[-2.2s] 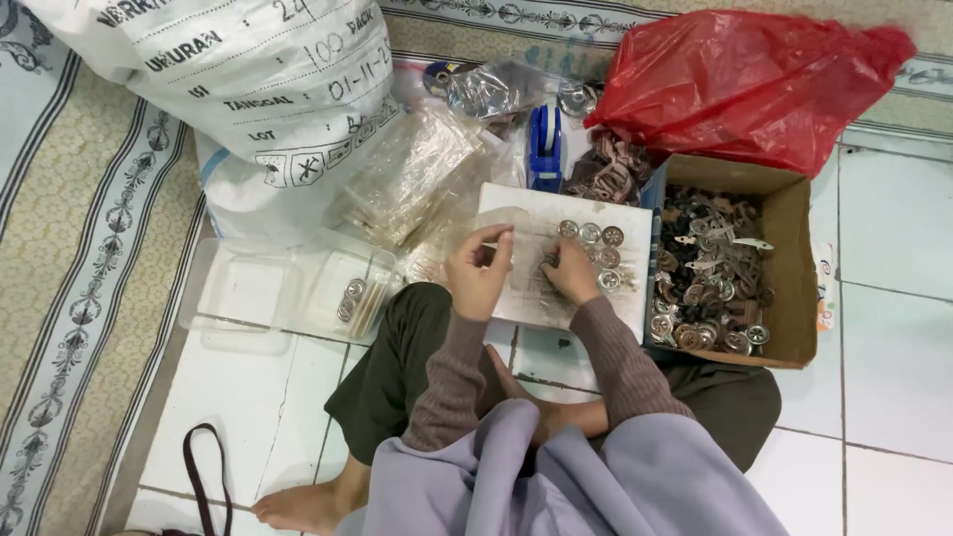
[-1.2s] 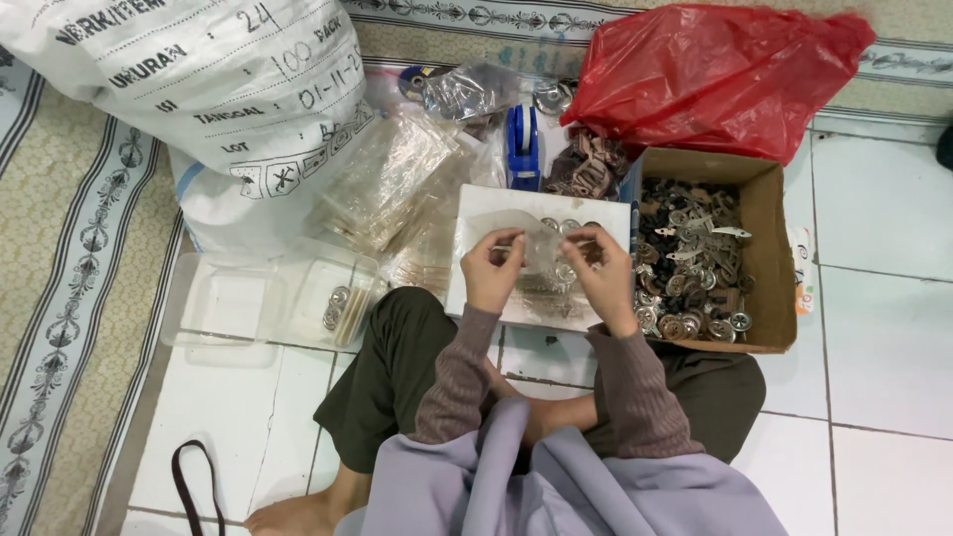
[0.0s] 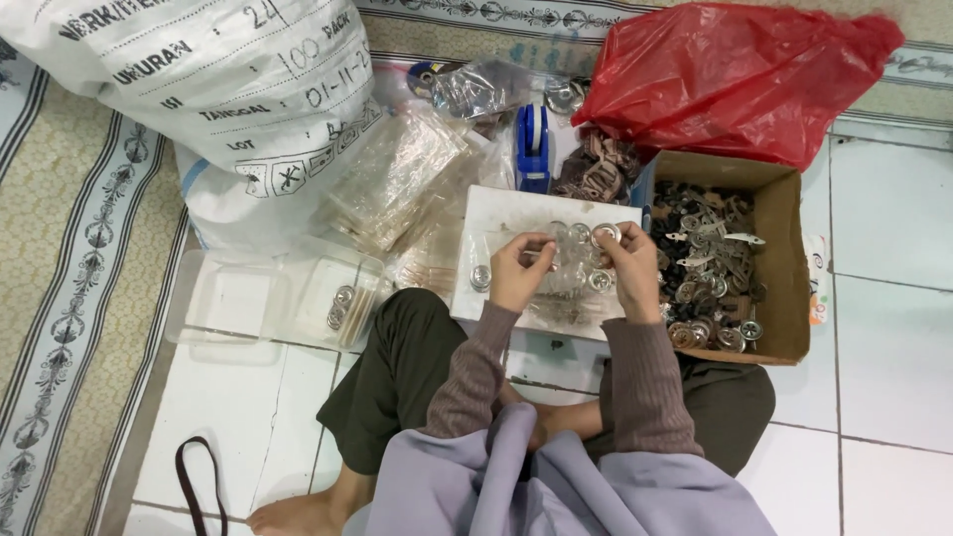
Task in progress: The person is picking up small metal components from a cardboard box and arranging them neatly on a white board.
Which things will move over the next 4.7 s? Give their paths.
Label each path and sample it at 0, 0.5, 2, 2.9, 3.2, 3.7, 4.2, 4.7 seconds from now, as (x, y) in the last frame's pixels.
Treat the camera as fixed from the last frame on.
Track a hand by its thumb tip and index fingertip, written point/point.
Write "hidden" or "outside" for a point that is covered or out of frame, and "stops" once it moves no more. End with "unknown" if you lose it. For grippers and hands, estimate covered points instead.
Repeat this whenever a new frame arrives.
round silver metal disc: (578, 255) (578, 255) (578, 255) (593, 258) (613, 259) hidden hidden hidden
round silver metal disc: (576, 277) (576, 277) (576, 277) (576, 277) (576, 277) (576, 277) (584, 279) (641, 264)
left hand: (552, 247)/(552, 241) (509, 236)/(508, 229) (529, 254)/(529, 247) (564, 253)/(561, 246) (563, 250)/(561, 245) (492, 236)/(492, 230) (554, 243)/(553, 236) (574, 254)/(574, 247)
right hand: (597, 234)/(607, 235) (581, 217)/(582, 215) (597, 249)/(596, 241) (586, 256)/(591, 254) (606, 260)/(623, 262) (585, 269)/(596, 257) (571, 291)/(588, 274) (625, 261)/(638, 256)

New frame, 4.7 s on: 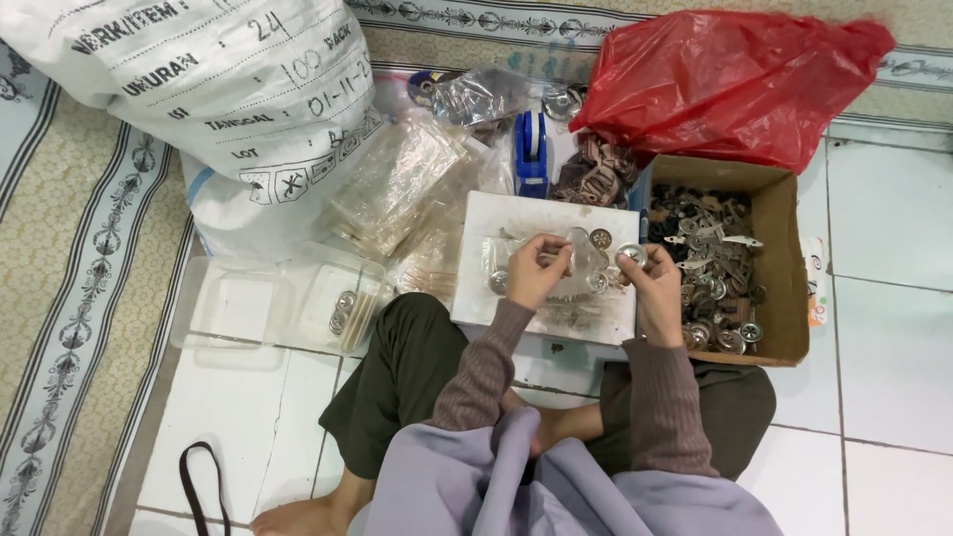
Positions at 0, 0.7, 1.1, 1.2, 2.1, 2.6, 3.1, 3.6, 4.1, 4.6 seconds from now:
clear plastic bag: (545, 265) (519, 256) (538, 253) (545, 259) (546, 261) (534, 252) (548, 261) (533, 252) (530, 246) (549, 252)
round silver metal disc: (597, 261) (597, 261) (597, 261) (597, 261) (597, 261) (601, 260) (616, 249) hidden hidden hidden
round silver metal disc: (578, 237) (578, 237) (578, 237) (578, 237) (578, 237) (578, 237) (578, 237) (578, 237) (578, 234) (619, 222)
left hand: (568, 251)/(568, 245) (493, 230)/(493, 226) (538, 233)/(537, 228) (560, 239)/(559, 233) (539, 244)/(537, 239) (532, 237)/(530, 229) (570, 248)/(568, 244) (522, 233)/(521, 227) (522, 228)/(520, 221) (563, 233)/(561, 229)
right hand: (618, 258)/(631, 252) (605, 270)/(618, 265) (587, 290)/(607, 278) (589, 286)/(602, 281) (618, 240)/(622, 238) (591, 263)/(609, 257) (614, 249)/(625, 248) (601, 224)/(606, 219) (573, 242)/(588, 228) (614, 219)/(628, 222)

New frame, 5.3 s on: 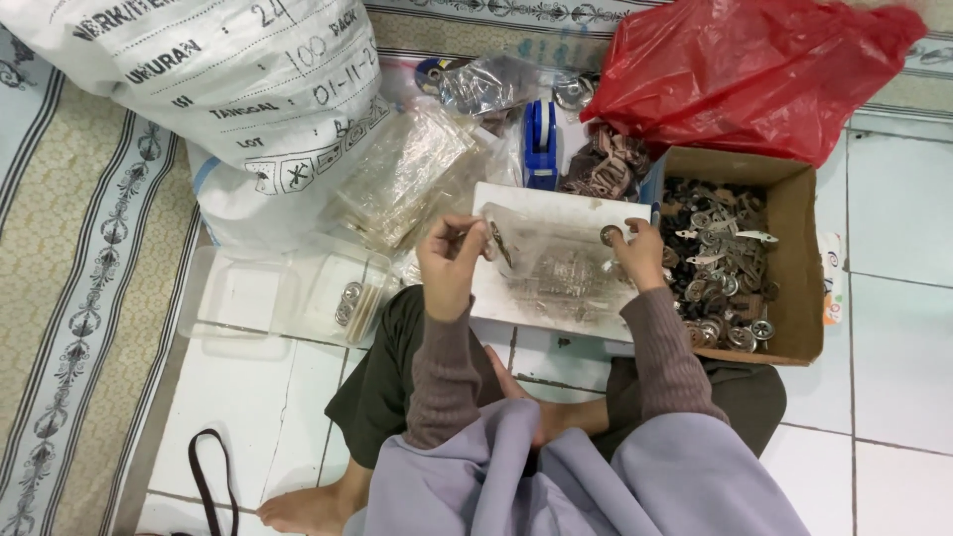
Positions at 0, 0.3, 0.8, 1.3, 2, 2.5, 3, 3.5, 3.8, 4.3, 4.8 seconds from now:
clear plastic bag: (512, 249) (519, 247) (564, 254) (572, 259) (585, 244) (611, 194) (603, 227) (606, 261) (664, 242) (603, 232) (611, 242)
left hand: (483, 225)/(480, 223) (499, 230)/(496, 226) (571, 231)/(569, 228) (564, 232)/(563, 228) (522, 246)/(513, 235) (576, 294)/(574, 280) (592, 304)/(587, 284) (591, 311)/(595, 296) (590, 306)/(585, 293) (612, 339)/(606, 311) (597, 334)/(589, 316)
right hand: (612, 232)/(628, 222) (602, 243)/(623, 231) (624, 230)/(629, 228) (612, 240)/(620, 233) (585, 253)/(572, 250) (612, 305)/(613, 273) (630, 299)/(624, 267) (660, 306)/(658, 275) (663, 305)/(669, 287) (631, 306)/(629, 298) (638, 308)/(638, 254)

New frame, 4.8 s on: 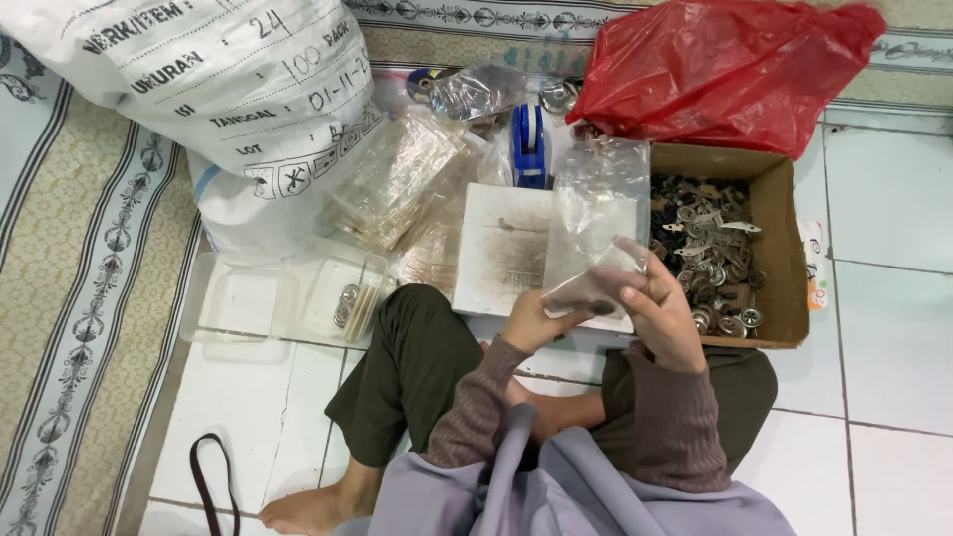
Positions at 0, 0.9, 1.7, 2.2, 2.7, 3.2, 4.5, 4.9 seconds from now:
clear plastic bag: (597, 231) (578, 279) (573, 272) (570, 279) (571, 284) (569, 286) stops
left hand: (587, 320)/(579, 304) (558, 266)/(559, 262) (540, 254)/(550, 243) (536, 254)/(546, 250) (546, 263)/(541, 260) (537, 263)/(541, 258) (528, 277)/(536, 275) (536, 279)/(537, 271)
right hand: (623, 290)/(622, 240) (617, 262)/(595, 258) (619, 257)/(609, 240) (623, 258)/(613, 264) (603, 270)/(605, 268) (611, 268)/(606, 269) (605, 276)/(595, 275) (599, 282)/(591, 278)

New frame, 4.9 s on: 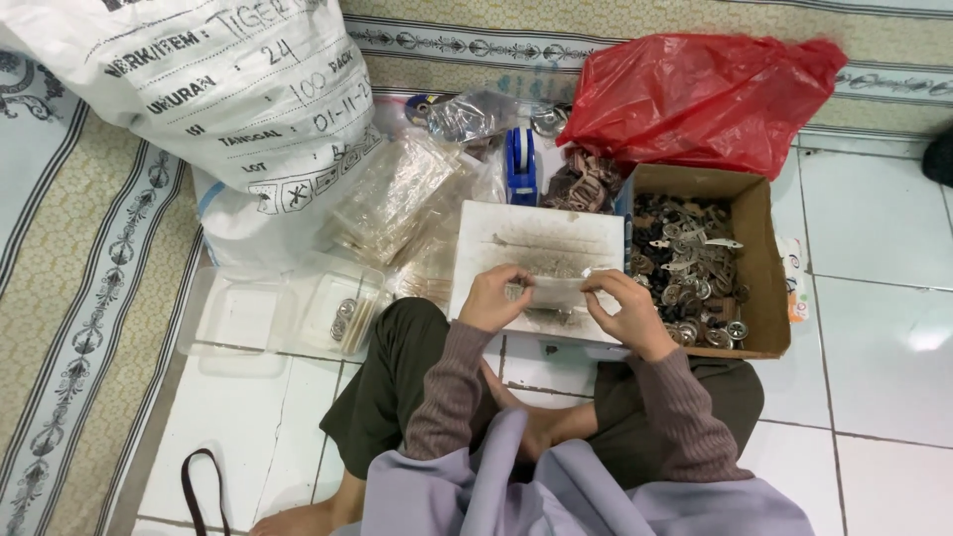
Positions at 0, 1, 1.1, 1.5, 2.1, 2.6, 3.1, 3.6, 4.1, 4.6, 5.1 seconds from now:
left hand: (529, 290)/(530, 283) (531, 297)/(537, 290) (527, 292)/(536, 288) (528, 294)/(531, 287) (527, 300)/(526, 294) (526, 296)/(528, 288) (530, 305)/(531, 298) (528, 292)/(528, 280) (536, 283)/(529, 277) (521, 299)/(529, 274) (536, 292)/(530, 317)
right hand: (590, 293)/(583, 289) (584, 294)/(580, 288) (584, 293)/(584, 275) (583, 292)/(578, 290) (581, 302)/(572, 298) (574, 296)/(570, 287) (572, 307)/(566, 301) (573, 288)/(570, 281) (594, 286)/(591, 281) (587, 286)/(577, 291) (599, 288)/(582, 294)

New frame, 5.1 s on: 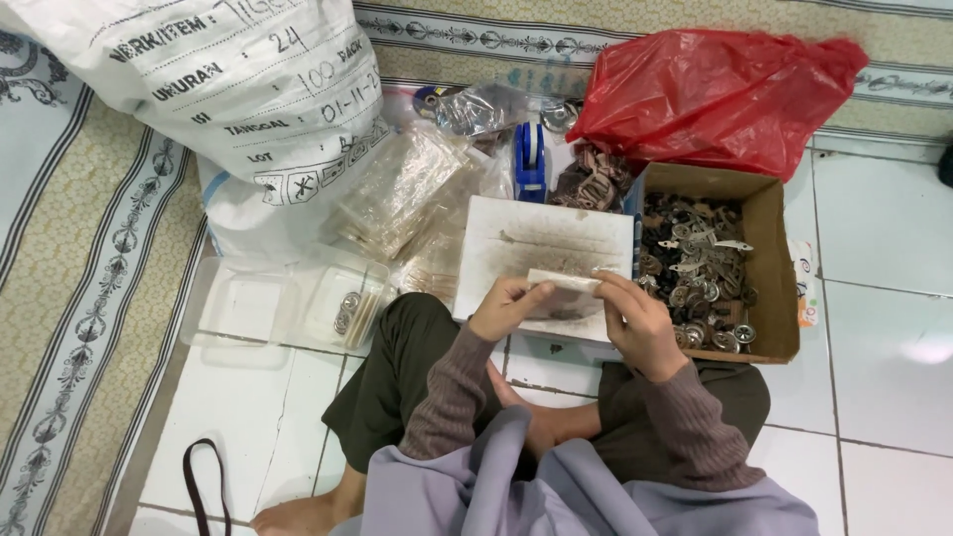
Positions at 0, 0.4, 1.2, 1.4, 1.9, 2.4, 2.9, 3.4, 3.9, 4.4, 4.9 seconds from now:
clear plastic bag: (563, 295) (575, 298) (587, 292) (586, 295) (589, 295) (574, 290) (577, 289) (574, 286) (580, 287) (584, 293) (570, 288)
left hand: (546, 288)/(539, 313) (559, 296)/(569, 300) (571, 294)/(590, 299) (562, 294)/(576, 309) (577, 281)/(582, 289) (558, 248)/(555, 302) (570, 289)/(580, 265) (564, 281)/(563, 273) (561, 278)/(562, 271) (578, 298)/(587, 309) (544, 267)/(579, 279)
right hand: (611, 285)/(594, 292) (591, 300)/(590, 280) (613, 260)/(608, 252) (612, 264)/(606, 257) (604, 275)/(595, 267) (609, 281)/(602, 269) (613, 282)/(604, 272) (609, 294)/(601, 272) (612, 284)/(603, 267) (616, 280)/(608, 265) (615, 265)/(588, 268)

